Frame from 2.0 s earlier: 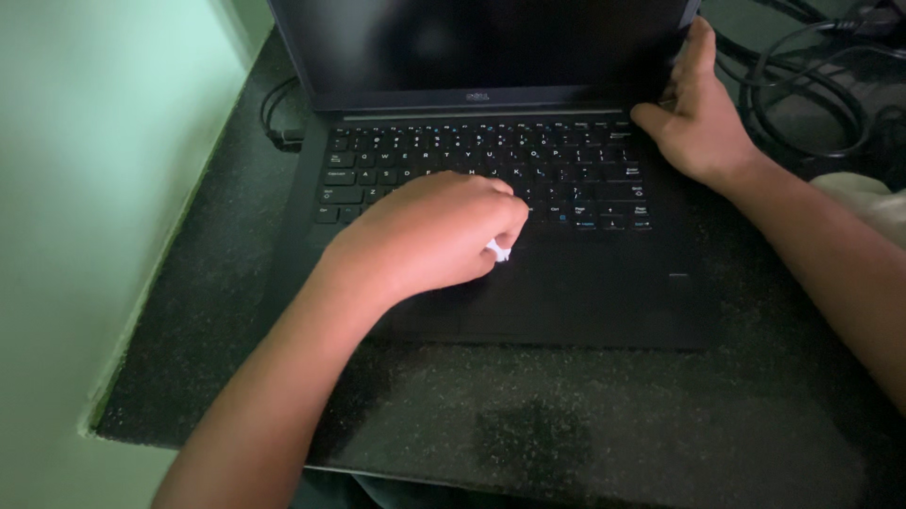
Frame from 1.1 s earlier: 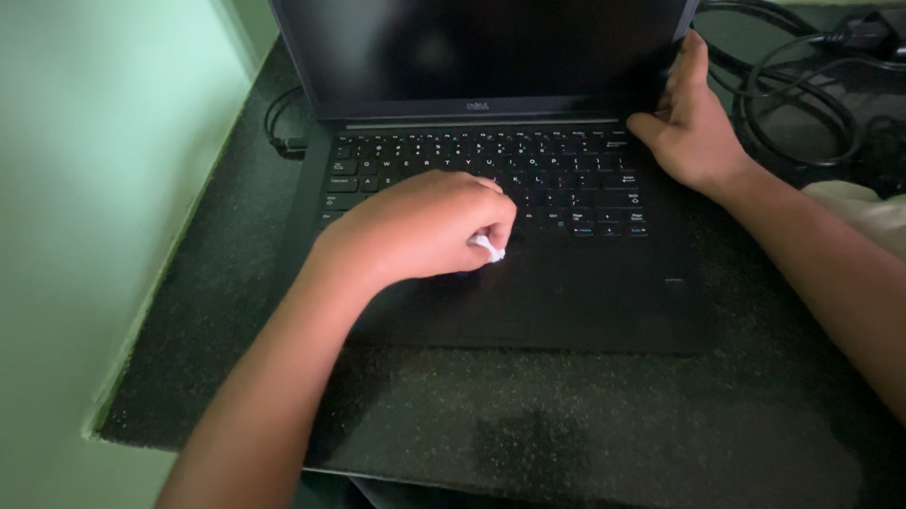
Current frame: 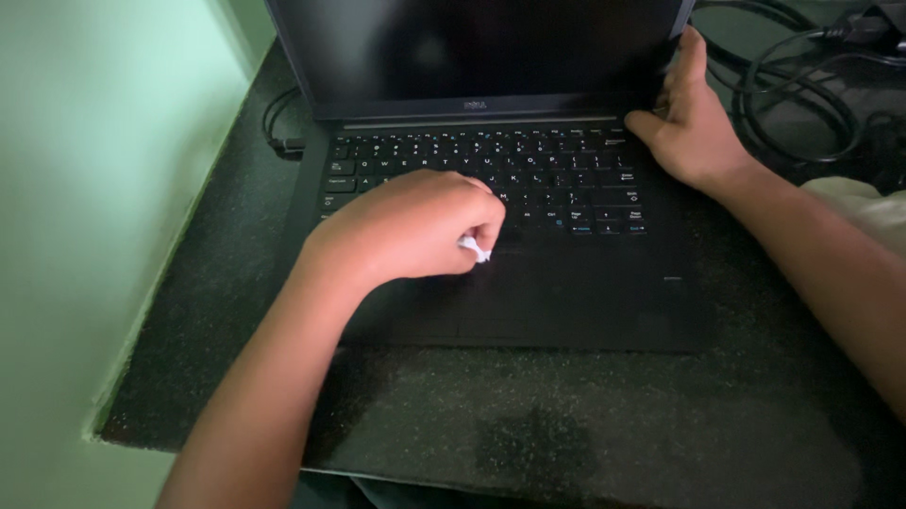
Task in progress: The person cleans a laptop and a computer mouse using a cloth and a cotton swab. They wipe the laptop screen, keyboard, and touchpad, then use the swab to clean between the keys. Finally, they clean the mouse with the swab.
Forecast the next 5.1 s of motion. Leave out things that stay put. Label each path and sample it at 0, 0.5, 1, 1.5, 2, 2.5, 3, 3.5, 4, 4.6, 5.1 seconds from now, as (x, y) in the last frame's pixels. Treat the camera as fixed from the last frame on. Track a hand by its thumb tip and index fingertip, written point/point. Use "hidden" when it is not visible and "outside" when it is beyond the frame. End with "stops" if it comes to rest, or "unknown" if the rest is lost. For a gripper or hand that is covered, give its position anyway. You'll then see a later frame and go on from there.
white cotton pad: (474, 249) (440, 233) (374, 122) (303, 131) hidden hidden hidden hidden (414, 359) (411, 301) (408, 253)
black Dell laptop: (477, 154) (477, 154) (477, 154) (474, 130) (473, 138) (471, 139) (476, 136) (466, 139) (473, 143) stops
left hand: (467, 257)/(474, 257) (437, 241)/(442, 239) (385, 136)/(399, 113) (311, 135)/(300, 119) (281, 165)/(293, 171) (297, 148)/(302, 162) (312, 147)/(315, 153) (351, 127)/(361, 133) (438, 260)/(450, 208) (424, 363)/(410, 341) (398, 247)/(401, 241)
right hand: (638, 122)/(687, 23) (634, 117)/(693, 16) (632, 119)/(680, 49) (628, 102)/(653, 109) (633, 96)/(656, 99) (636, 87)/(657, 89) (645, 80)/(662, 85) (646, 82)/(666, 86) (645, 88)/(666, 90) (644, 94)/(669, 97) (643, 96)/(666, 96)

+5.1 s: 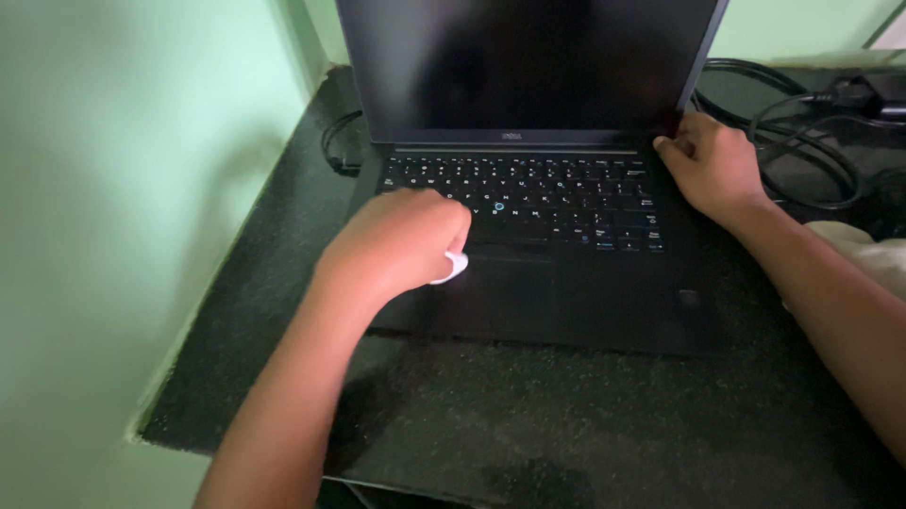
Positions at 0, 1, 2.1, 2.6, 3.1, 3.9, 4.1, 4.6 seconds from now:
white cotton pad: (453, 266) (564, 314) (537, 265) (540, 261) (544, 267) (498, 204) (472, 158) (481, 175)
left hand: (444, 260)/(447, 255) (559, 318)/(552, 322) (531, 265)/(534, 269) (539, 261)/(538, 261) (541, 265)/(542, 269) (501, 210)/(504, 201) (480, 164)/(481, 150) (486, 186)/(490, 172)
right hand: (660, 146)/(682, 146) (660, 145)/(681, 144) (660, 151)/(680, 145) (660, 149)/(681, 144) (660, 148)/(680, 143) (702, 109)/(729, 44) (764, 80)/(749, 36) (856, 158)/(853, 149)

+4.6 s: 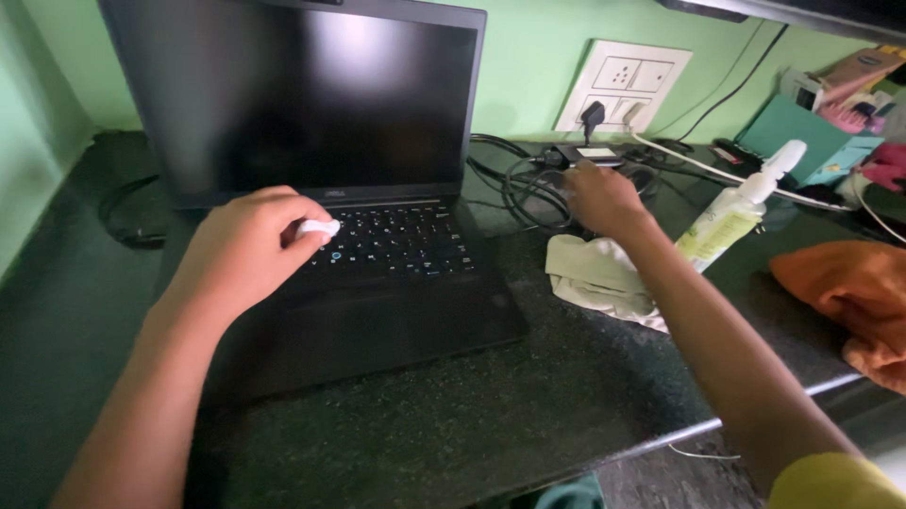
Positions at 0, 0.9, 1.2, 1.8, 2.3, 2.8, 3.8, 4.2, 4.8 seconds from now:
white cotton pad: (319, 228) (343, 242) (339, 243) (331, 249) (321, 228) (318, 242) hidden hidden hidden
black wired mouse: (636, 178) (636, 178) (636, 178) (633, 163) (642, 81) (458, 41) (309, 191) (316, 201) (321, 200)
left hand: (325, 237)/(326, 225) (350, 251)/(350, 238) (351, 253)/(346, 243) (342, 256)/(339, 244) (328, 236)/(345, 223) (327, 206)/(325, 237) (292, 166)/(326, 168) (278, 171)/(317, 171) (283, 174)/(328, 174)
right hand: (571, 197)/(568, 192) (598, 206)/(604, 184) (638, 202)/(613, 169) (636, 203)/(622, 167) (617, 112)/(624, 80) (416, 41)/(438, 28) (359, 160)/(334, 132) (352, 216)/(335, 185) (348, 242)/(347, 219)

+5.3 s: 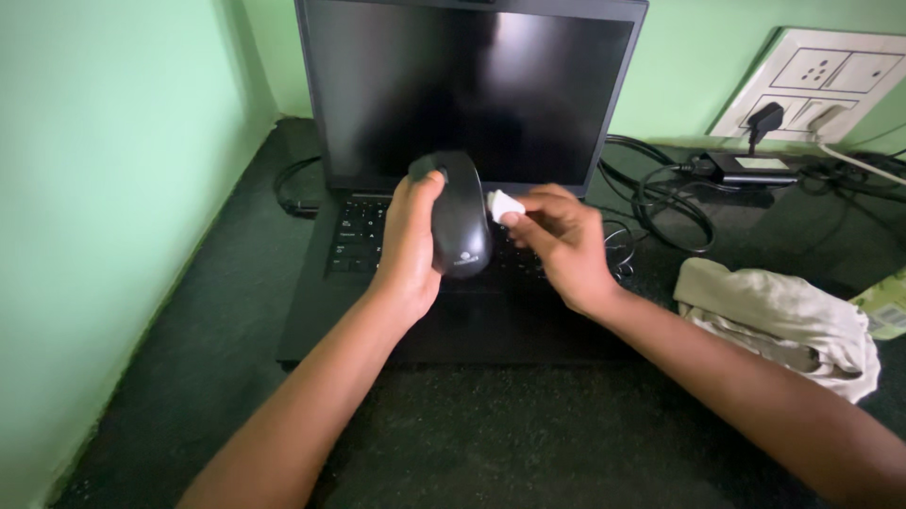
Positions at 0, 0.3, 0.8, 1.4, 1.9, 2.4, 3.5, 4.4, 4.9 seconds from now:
white cotton pad: (504, 206) (511, 222) (519, 241) (506, 244) (493, 208) (525, 230) (488, 205) (514, 239) (515, 230)
black wired mouse: (454, 213) (476, 242) (497, 260) (496, 254) (496, 239) (489, 220) (506, 229) stops
left hand: (434, 178)/(451, 175) (470, 204)/(473, 200) (473, 213)/(493, 202) (475, 203)/(480, 188) (493, 212)/(497, 201) (523, 248)/(523, 215) (476, 218)/(486, 196) (508, 248)/(509, 232) (509, 242)/(510, 228)
right hand: (510, 220)/(505, 211) (521, 234)/(523, 215) (525, 251)/(529, 234) (517, 257)/(529, 238) (536, 227)/(496, 221) (513, 275)/(497, 223) (509, 265)/(494, 217) stops

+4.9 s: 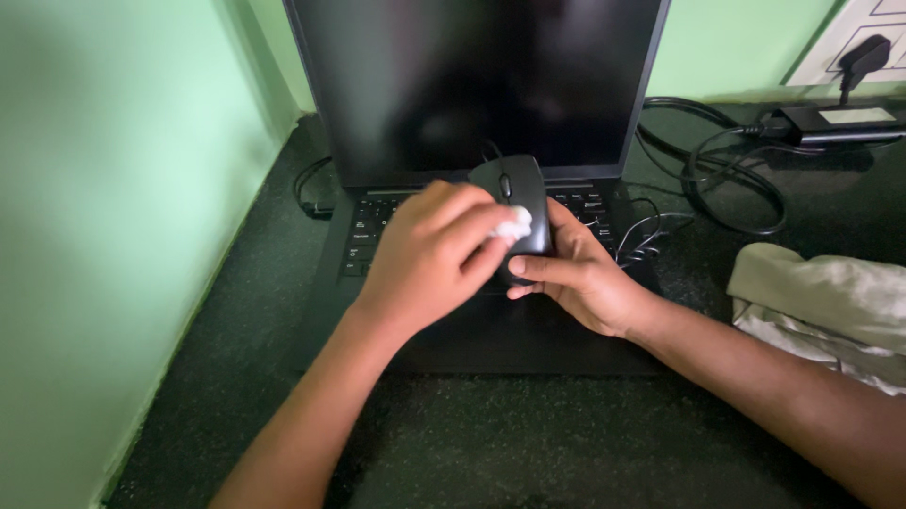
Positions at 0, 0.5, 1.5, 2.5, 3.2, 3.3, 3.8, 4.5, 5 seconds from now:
white cotton pad: (515, 223) (478, 193) (508, 213) (497, 212) (488, 207) (507, 226) (500, 220) (506, 235) (481, 209)
black wired mouse: (512, 215) (508, 229) (515, 238) (513, 236) (510, 237) (514, 233) (509, 237) (511, 238) (501, 244)
left hand: (509, 237)/(509, 222) (482, 202)/(476, 186) (503, 222)/(498, 207) (500, 223)/(494, 207) (491, 216)/(486, 199) (506, 237)/(503, 222) (485, 228)/(498, 216) (490, 232)/(504, 229) (456, 213)/(476, 201)
right hand: (515, 263)/(506, 202) (510, 279)/(498, 206) (514, 281)/(499, 232) (509, 278)/(495, 220) (508, 281)/(491, 224) (511, 272)/(496, 221) (509, 276)/(499, 221) (510, 274)/(495, 222) (510, 284)/(489, 229)

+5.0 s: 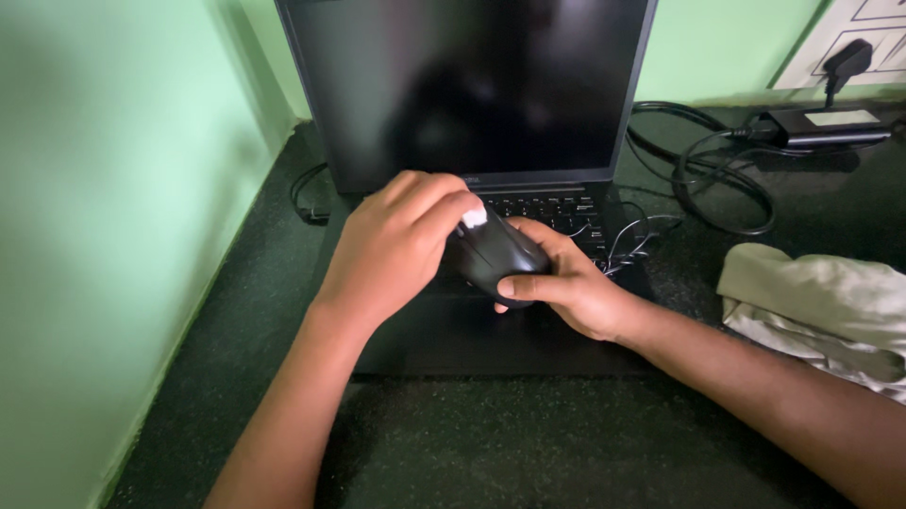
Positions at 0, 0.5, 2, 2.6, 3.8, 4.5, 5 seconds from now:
white cotton pad: (474, 215) (467, 200) (472, 199) (523, 236) (466, 196) (468, 196) (473, 202)
black wired mouse: (495, 249) (493, 247) (506, 215) (519, 206) stops
left hand: (450, 219)/(469, 207) (455, 203)/(463, 194) (468, 208)/(471, 194) (516, 244)/(518, 231) (476, 210)/(475, 191) stops
right hand: (504, 288)/(484, 235) (503, 289)/(485, 233) (509, 280)/(507, 192) (545, 204)/(515, 188) (529, 228)/(512, 186) (527, 235)/(531, 171) (534, 226)/(533, 172)

